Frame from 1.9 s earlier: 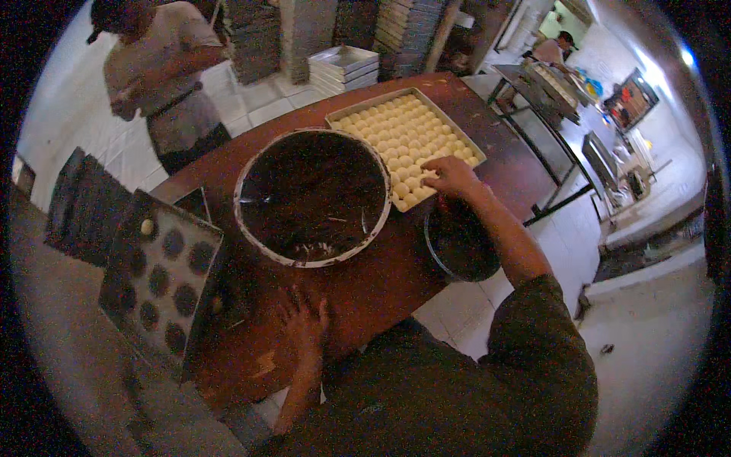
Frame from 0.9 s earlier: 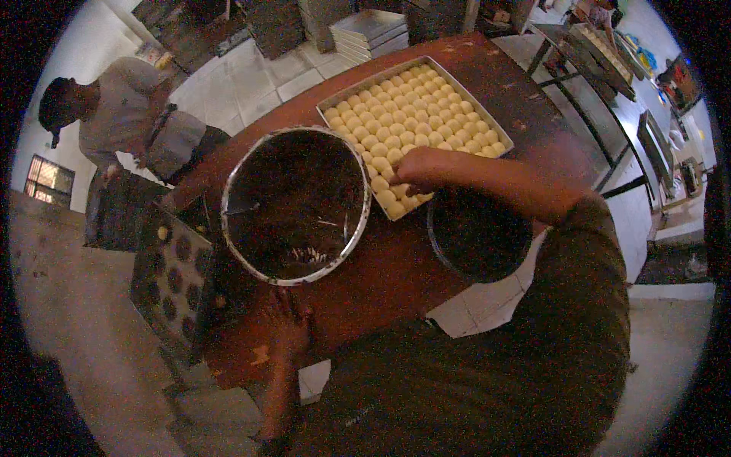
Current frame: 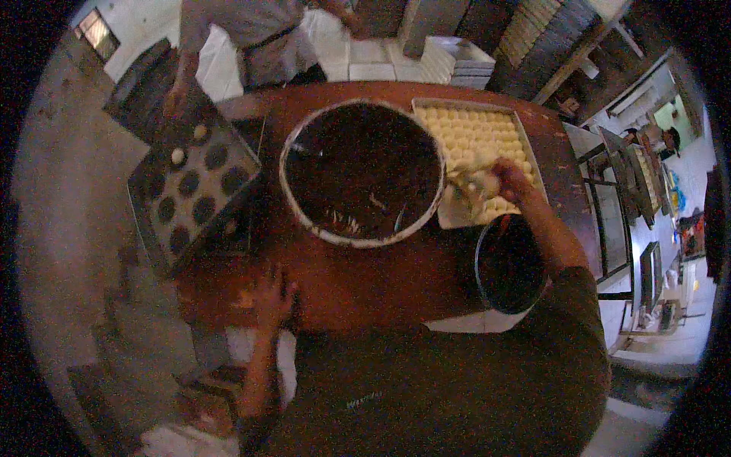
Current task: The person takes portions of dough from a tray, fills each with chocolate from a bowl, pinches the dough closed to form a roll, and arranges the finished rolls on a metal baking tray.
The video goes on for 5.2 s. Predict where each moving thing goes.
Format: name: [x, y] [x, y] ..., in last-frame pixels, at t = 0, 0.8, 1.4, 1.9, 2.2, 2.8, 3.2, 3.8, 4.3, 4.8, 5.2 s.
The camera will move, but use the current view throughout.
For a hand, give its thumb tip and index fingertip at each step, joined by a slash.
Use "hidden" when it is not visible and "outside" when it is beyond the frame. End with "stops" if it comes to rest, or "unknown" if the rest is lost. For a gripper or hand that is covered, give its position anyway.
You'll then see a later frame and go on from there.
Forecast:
clump of dough portions: [474, 183] [314, 282] [310, 279] [308, 283] [321, 275] [295, 287] [312, 284] hidden hidden hidden hidden
pale dough portion: hidden hidden hidden hidden hidden hidden hidden [288, 293] [292, 292] [246, 304] [249, 295]
pale dough portion: hidden hidden hidden hidden hidden [257, 223] [286, 230] stops
pale dough portion: hidden hidden hidden hidden hidden hidden hidden [342, 292] [345, 270] [344, 274] [343, 277]
left hand: [293, 287]/[278, 263] [266, 287]/[257, 264] [288, 274]/[279, 264] [296, 262]/[292, 244] [305, 270]/[304, 258] [262, 240]/[258, 209] [298, 265]/[285, 240] [330, 299]/[341, 278] [307, 296]/[288, 279] [249, 315]/[246, 299] [259, 298]/[241, 284]
right hand: [492, 167]/[484, 163] [332, 300]/[342, 300] [340, 295]/[355, 263] [310, 282]/[315, 269] [340, 278]/[351, 266] [295, 296]/[292, 262] [319, 291]/[326, 278] [342, 294]/[348, 271] [339, 300]/[326, 278] [305, 271]/[306, 264] [404, 192]/[410, 186]

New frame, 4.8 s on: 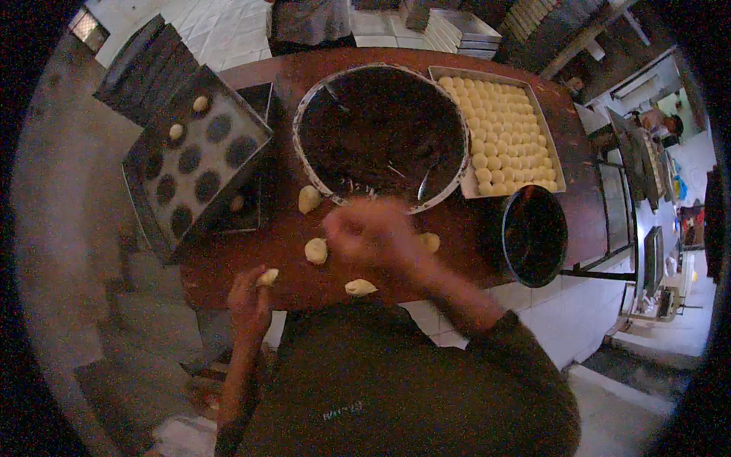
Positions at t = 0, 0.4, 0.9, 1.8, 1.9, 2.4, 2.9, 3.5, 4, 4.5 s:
metal spoon: [423, 184] hidden hidden [418, 182] [424, 187] [407, 191] [323, 243] hidden hidden hidden
pale dough portion: [267, 276] [268, 268] [269, 268] [260, 268] [263, 271] [276, 275] [291, 237] [270, 253] [275, 249] [295, 250]
left hand: [269, 288]/[265, 271] [276, 270]/[257, 256] [282, 269]/[258, 253] [267, 268]/[268, 258] [268, 272]/[266, 258] [289, 280]/[279, 265] [254, 230]/[286, 217] [248, 256]/[269, 239] [285, 255]/[271, 231] [287, 256]/[295, 233]
right hand: [335, 236]/[335, 229] [428, 157]/[434, 152] [430, 154]/[417, 147] [428, 183]/[434, 185] [430, 185]/[437, 188] [414, 189]/[406, 192] [369, 250]/[349, 234] [298, 256]/[287, 242] [297, 266]/[286, 251] [307, 273]/[288, 248]

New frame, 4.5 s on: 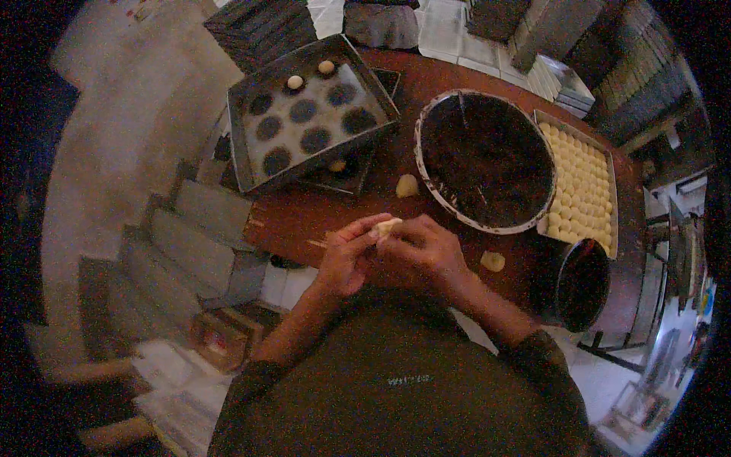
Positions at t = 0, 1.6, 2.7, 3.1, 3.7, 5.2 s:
pale dough portion: [386, 228] [330, 242] [350, 239] [358, 238] [311, 139] [318, 139]
pale dough portion: [397, 233] [397, 233] [397, 233] hidden hidden [337, 264]
left hand: [375, 232]/[386, 214] [322, 243]/[311, 222] [311, 218]/[295, 202] [308, 224]/[296, 208] [314, 219]/[301, 206] [335, 267]/[336, 256]
right hand: [392, 252]/[386, 223] [335, 259]/[332, 242] [362, 248]/[369, 237] [367, 206]/[396, 195] [312, 143]/[318, 130] [501, 214]/[502, 212]

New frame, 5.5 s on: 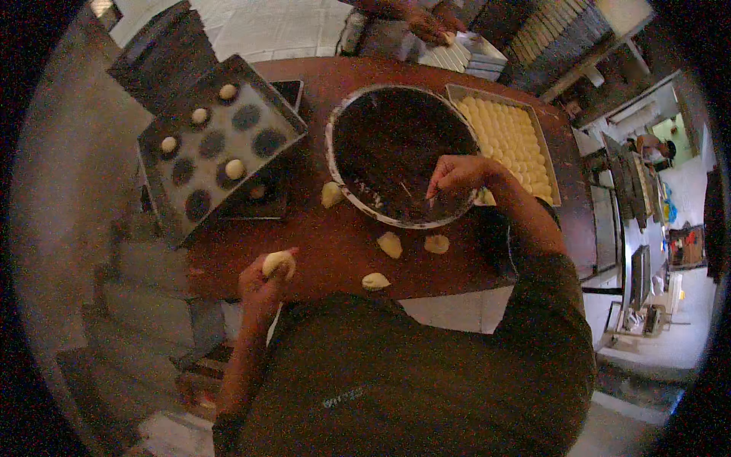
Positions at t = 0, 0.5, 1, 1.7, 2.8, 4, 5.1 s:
metal spoon: [432, 199] [307, 221] hidden hidden hidden hidden hidden
pale dough portion: [279, 265] [302, 234] [281, 238] [294, 254] [294, 263] [337, 242] [326, 247]
left hand: [286, 264]/[283, 245] [277, 227]/[300, 223] [245, 231]/[279, 221] [298, 257]/[296, 241] [288, 276]/[285, 245] [270, 258]/[247, 242] [263, 250]/[238, 243]
right hand: [443, 193]/[431, 199] [337, 247]/[319, 221] [431, 178]/[433, 165] [303, 261]/[298, 248] [309, 276]/[298, 250] [326, 242]/[329, 231] [321, 256]/[313, 235]

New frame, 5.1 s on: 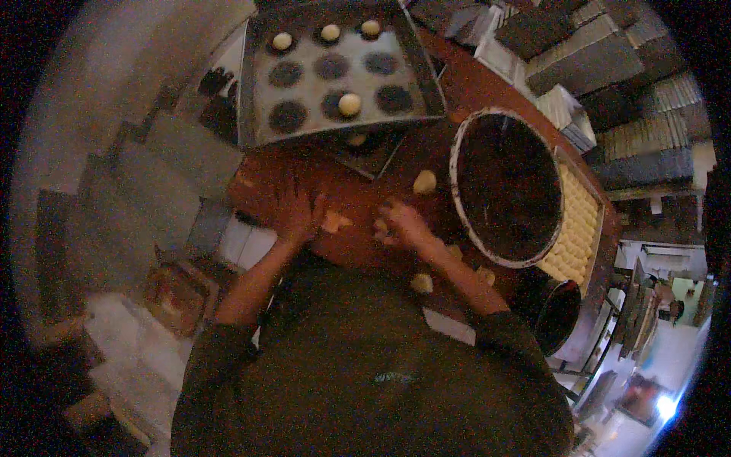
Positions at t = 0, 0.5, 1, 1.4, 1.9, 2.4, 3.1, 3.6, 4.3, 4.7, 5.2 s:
metal spoon: hidden hidden hidden hidden [495, 163] [506, 247] [435, 239] hidden hidden hidden hidden
pale dough portion: [382, 226] [395, 99] [401, 102] stops
pale dough portion: [421, 282] [421, 282] [422, 286] [404, 236] [398, 239] [393, 243] [420, 231] [411, 222] [387, 228] [399, 231] [406, 230]
left hand: [321, 197]/[298, 176] [314, 196]/[289, 172] [410, 288]/[421, 267] [393, 238]/[410, 215] [392, 251]/[403, 215] [380, 255]/[394, 235] [402, 215]/[417, 219] [378, 191]/[405, 198] [382, 229]/[386, 218] [388, 226]/[391, 210] [405, 239]/[399, 211]
right hand: [378, 234]/[380, 210] [385, 116]/[393, 99] [533, 219]/[539, 221] [520, 238]/[518, 232] [496, 178]/[494, 169] [515, 250]/[507, 244] [444, 269]/[444, 243] [484, 221]/[489, 211] [388, 250]/[394, 221] [405, 244]/[407, 227] [414, 242]/[416, 216]

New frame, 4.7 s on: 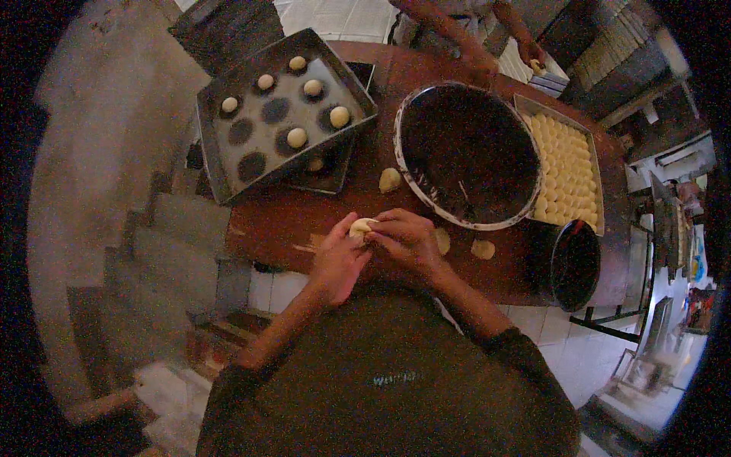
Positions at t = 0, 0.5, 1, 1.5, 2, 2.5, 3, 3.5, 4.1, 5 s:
pale dough portion: [363, 230] [357, 225] [342, 247] [310, 213] [279, 180] [252, 149] [239, 165] stops
pale dough portion: [389, 179] [389, 179] [389, 179] [389, 179] [389, 179] [389, 179] [389, 179] [389, 179] [389, 179] [369, 222]
left hand: [355, 229]/[358, 214] [358, 234]/[353, 211] [343, 251]/[330, 232] [313, 225]/[284, 206] [318, 235]/[287, 207] [316, 232]/[289, 204] [315, 238]/[285, 209] [313, 234]/[284, 204] [342, 239]/[327, 207] [379, 234]/[371, 206]
right hand: [374, 240]/[372, 224] [374, 234]/[368, 210] [350, 256]/[346, 238] [371, 238]/[374, 230] [373, 235]/[370, 220] [252, 163]/[261, 149] [332, 118]/[333, 105] [296, 102]/[305, 80] [400, 247]/[402, 243] [474, 148]/[469, 136]

